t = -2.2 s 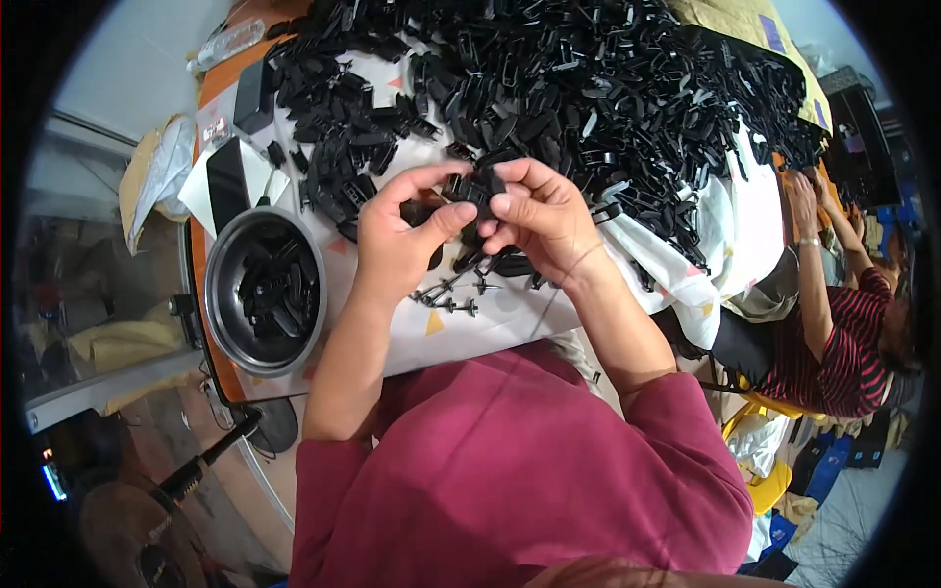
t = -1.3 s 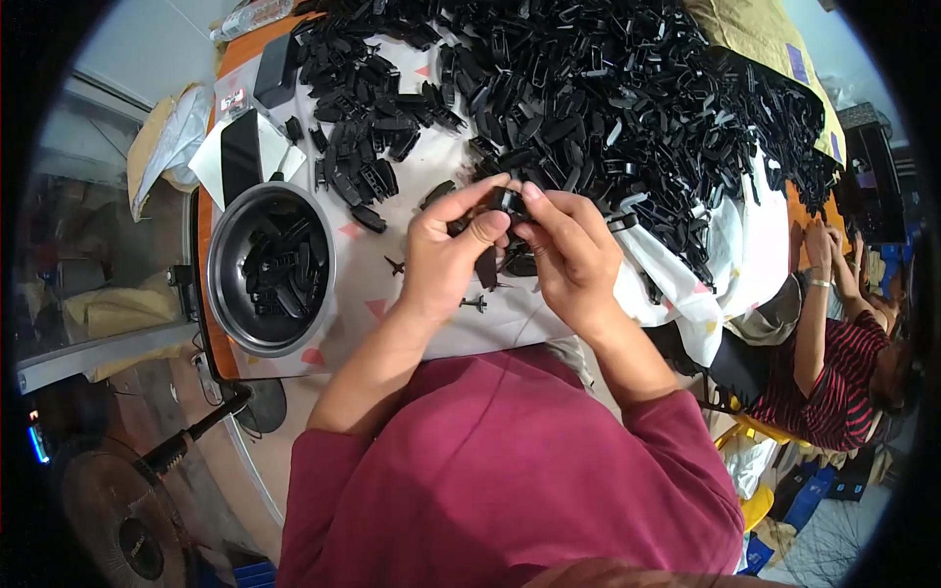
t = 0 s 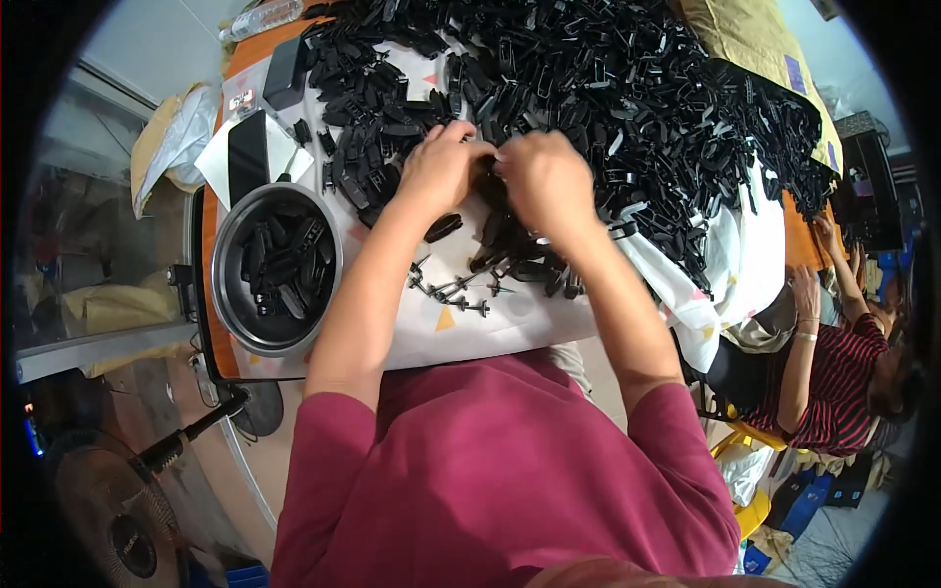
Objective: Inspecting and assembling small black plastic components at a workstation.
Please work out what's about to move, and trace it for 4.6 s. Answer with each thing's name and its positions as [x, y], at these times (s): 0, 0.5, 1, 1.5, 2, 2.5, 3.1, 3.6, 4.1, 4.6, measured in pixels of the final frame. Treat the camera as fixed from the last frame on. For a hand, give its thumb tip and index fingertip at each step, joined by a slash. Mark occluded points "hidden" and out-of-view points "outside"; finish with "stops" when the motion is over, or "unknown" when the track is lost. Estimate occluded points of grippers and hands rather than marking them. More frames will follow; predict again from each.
black plastic clip cover: hidden [446, 186] [450, 175] [469, 198] [450, 217] [431, 220] [410, 223] [421, 232] [430, 236] [439, 240]
black plastic clip frame: hidden hidden [491, 160] [488, 215] [460, 223] hidden hidden hidden hidden hidden
black plastic clip cover: [443, 228] [443, 228] [443, 228] [442, 230] [442, 231] [442, 233] [452, 211] [468, 214] [472, 222] [486, 225]
black plastic clip frame: hidden hidden hidden hidden hidden [513, 134] [470, 135] [491, 212] [491, 227] [509, 228]
left hand: [470, 161]/[479, 144] [440, 184]/[448, 165] [454, 189]/[448, 162] [474, 211]/[474, 178] [426, 205]/[436, 192] [445, 244]/[433, 228] [451, 219]/[445, 201] [478, 236]/[459, 199] [484, 244]/[476, 207] [493, 247]/[479, 206]
right hand: [499, 171]/[505, 164] [498, 132]/[501, 122] [502, 169]/[484, 136] [516, 221]/[481, 183] [481, 221]/[486, 197] [515, 137]/[518, 123] [468, 146]/[468, 111] [493, 231]/[487, 194] [504, 241]/[494, 212] [516, 242]/[518, 209]

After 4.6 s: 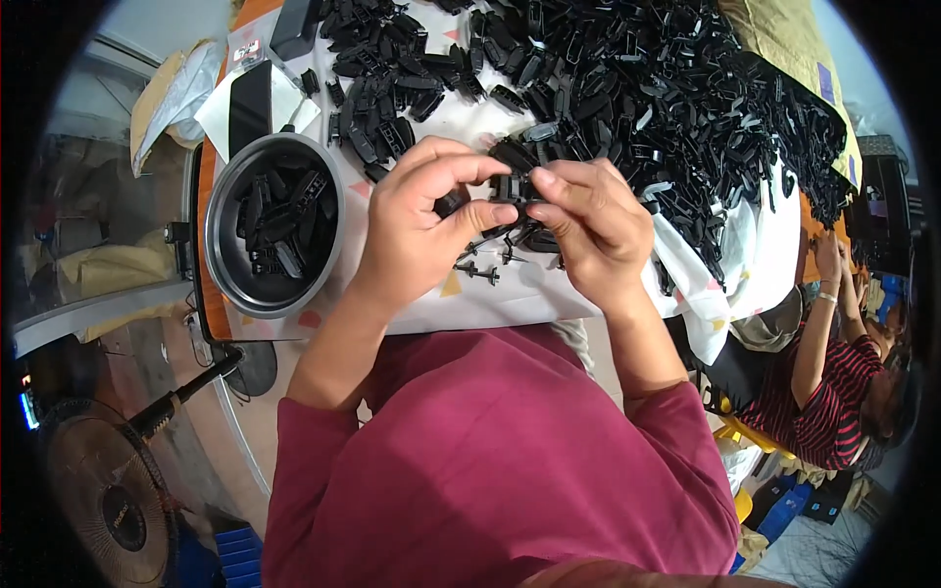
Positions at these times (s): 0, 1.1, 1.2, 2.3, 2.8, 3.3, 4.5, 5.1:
black plastic clip cover: hidden hidden hidden [478, 149] [501, 151] [522, 170] hidden hidden
black plastic clip frame: hidden hidden hidden [558, 117] [527, 187] [560, 179] hidden hidden
left hand: [510, 213]/[498, 167] [526, 125]/[521, 118] [525, 127]/[519, 121] [495, 163]/[492, 140] [514, 173]/[499, 142] [532, 193]/[520, 157] [345, 165]/[341, 138] [525, 159]/[518, 126]
right hand: [535, 208]/[541, 173] [573, 160]/[587, 145] [575, 157]/[589, 141] [553, 131]/[557, 109] [528, 203]/[525, 150] [556, 194]/[559, 157] [586, 149]/[594, 125] [578, 142]/[586, 119]

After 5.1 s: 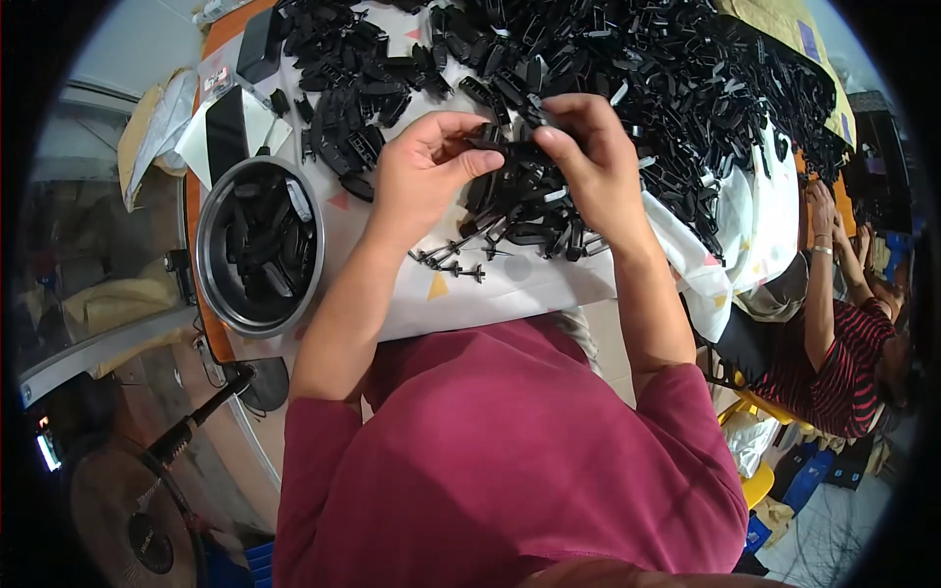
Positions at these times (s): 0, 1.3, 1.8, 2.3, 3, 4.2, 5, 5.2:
black plastic clip frame: [541, 123] [506, 171] hidden hidden hidden hidden hidden hidden
black plastic clip cover: hidden hidden hidden [450, 155] [423, 158] [486, 169] [492, 179] [496, 156]
black plastic clip frame: hidden hidden hidden hidden hidden [524, 175] [510, 190] [511, 167]
left hand: [493, 153]/[483, 120] [463, 161]/[482, 148] [471, 148]/[472, 131] [453, 170]/[446, 159] [441, 173]/[431, 149] [496, 194]/[480, 153] [468, 165]/[487, 155] [465, 138]/[491, 138]
right hand: [547, 128]/[552, 103] [483, 175]/[496, 170] [524, 84]/[535, 73] [546, 116]/[551, 110] [574, 76]/[572, 66] [550, 146]/[547, 152] [494, 204]/[504, 193] [502, 180]/[511, 183]

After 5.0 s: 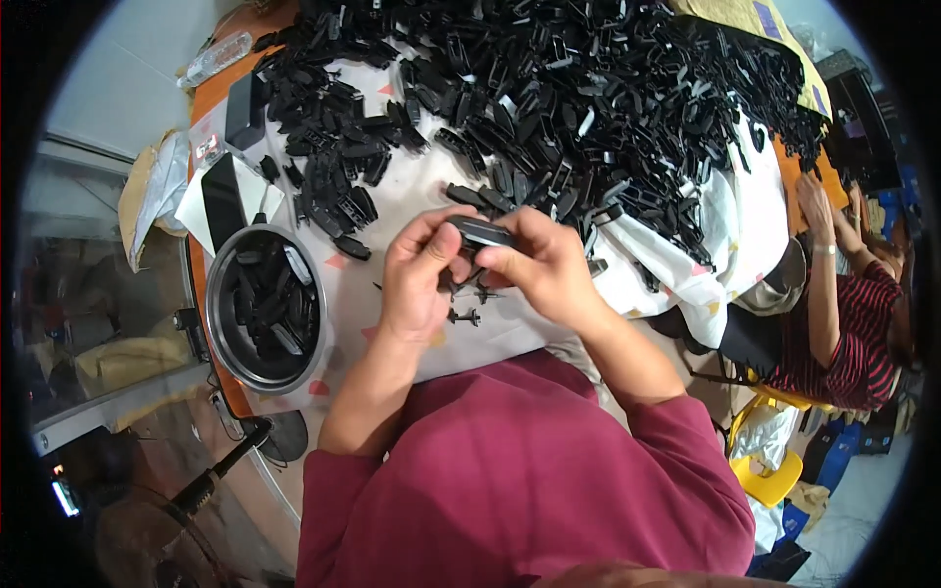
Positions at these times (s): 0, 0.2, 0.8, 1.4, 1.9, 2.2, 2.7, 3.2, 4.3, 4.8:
black plastic clip cover: [478, 231] [479, 208] hidden hidden hidden hidden hidden hidden hidden hidden
black plastic clip frame: [496, 240] [494, 217] hidden hidden hidden hidden hidden hidden hidden hidden
black plastic clip cover: [466, 196] [466, 195] [466, 193] [464, 198] [479, 206] [464, 243] hidden hidden hidden hidden
black plastic clip frame: hidden hidden [546, 170] [499, 205] [493, 222] [476, 254] hidden hidden hidden hidden
black plastic clip cover: hidden hidden hidden hidden hidden hidden hidden [455, 233] [478, 228] [485, 213]
black plastic clip frame: hidden hidden hidden hidden hidden hidden [575, 153] [490, 229] [495, 237] [499, 221]
left hand: [453, 222]/[471, 208] [448, 196]/[473, 192] [461, 206]/[448, 190] [467, 218]/[461, 186] [481, 222]/[484, 200] [436, 248]/[442, 231] [410, 247]/[390, 236] [470, 251]/[457, 222] [447, 225]/[464, 207] [447, 211]/[468, 191]
right hand: [483, 255]/[491, 242] [488, 230]/[497, 231] [551, 181]/[541, 159] [502, 219]/[495, 176] [511, 235]/[499, 203] [476, 267]/[483, 247] [558, 154]/[576, 144] [491, 243]/[492, 216] [487, 244]/[492, 227] [497, 232]/[499, 210]

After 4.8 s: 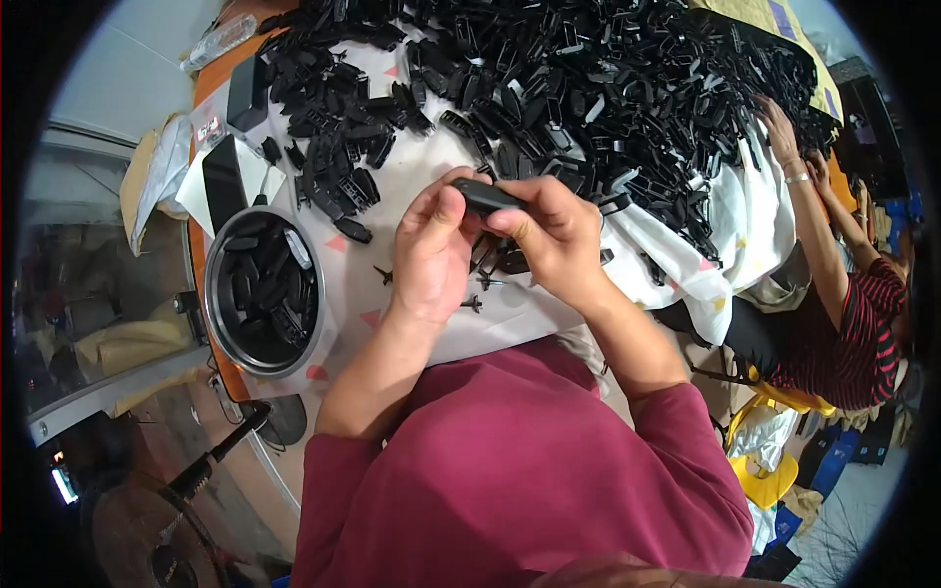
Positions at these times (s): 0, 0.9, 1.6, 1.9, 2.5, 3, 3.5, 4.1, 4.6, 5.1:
black plastic clip cover: [482, 194] hidden [427, 210] hidden hidden hidden hidden hidden hidden hidden
black plastic clip cover: hidden [486, 169] [476, 182] [479, 189] [385, 195] [431, 209] [441, 202] [455, 207] [434, 206] hidden
black plastic clip frame: hidden [540, 131] [509, 188] [495, 199] [441, 201] hidden hidden hidden hidden hidden
black plastic clip frame: hidden hidden hidden hidden hidden hidden [463, 170] [482, 204] [451, 215] hidden
left hand: [442, 192]/[464, 172] [488, 178]/[464, 171] [476, 200]/[469, 165] [480, 202]/[483, 173] [405, 194]/[410, 186] [420, 228]/[424, 216] [443, 220]/[437, 185] [456, 229]/[448, 195] [407, 210]/[430, 188] [281, 265]/[260, 248]
right hand: [494, 214]/[497, 192] [534, 146]/[541, 122] [526, 198]/[511, 168] [505, 216]/[495, 185] [482, 180]/[483, 164] [447, 190]/[440, 180] [465, 165]/[476, 136] [483, 192]/[499, 201] [450, 221]/[455, 211] [486, 262]/[469, 247]

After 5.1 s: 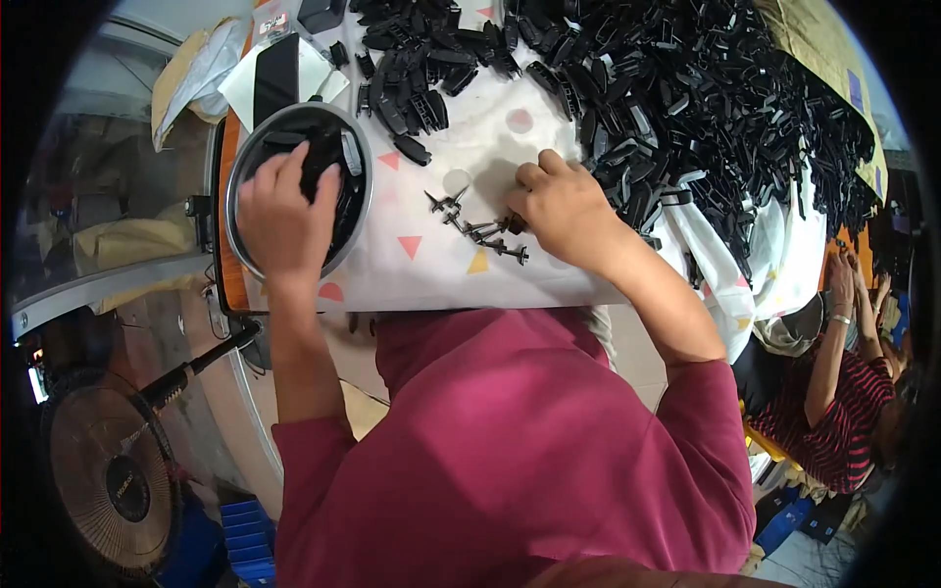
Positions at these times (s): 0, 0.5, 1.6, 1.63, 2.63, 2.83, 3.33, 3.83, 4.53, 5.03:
black plastic clip cover: hidden hidden [474, 127] [474, 127] [491, 142] [511, 143] [478, 133] [480, 138] [634, 185] [629, 203]
black plastic clip frame: hidden hidden hidden hidden hidden hidden hidden hidden [759, 250] [650, 212]
left hand: [328, 166]/[309, 144] [426, 107]/[409, 111] [547, 148]/[546, 120] [548, 144]/[548, 120] [494, 156]/[489, 136] [512, 156]/[512, 131] [480, 126]/[481, 96] [488, 137]/[481, 124] [626, 204]/[635, 166] [624, 226]/[629, 182]
right hand: [538, 219]/[526, 200] [560, 146]/[558, 124] [569, 173]/[571, 136] [566, 173]/[569, 138] [618, 154]/[612, 148] [629, 151]/[630, 143] [893, 249]/[899, 251] [851, 216]/[849, 203] [754, 269]/[765, 233] [663, 234]/[669, 196]

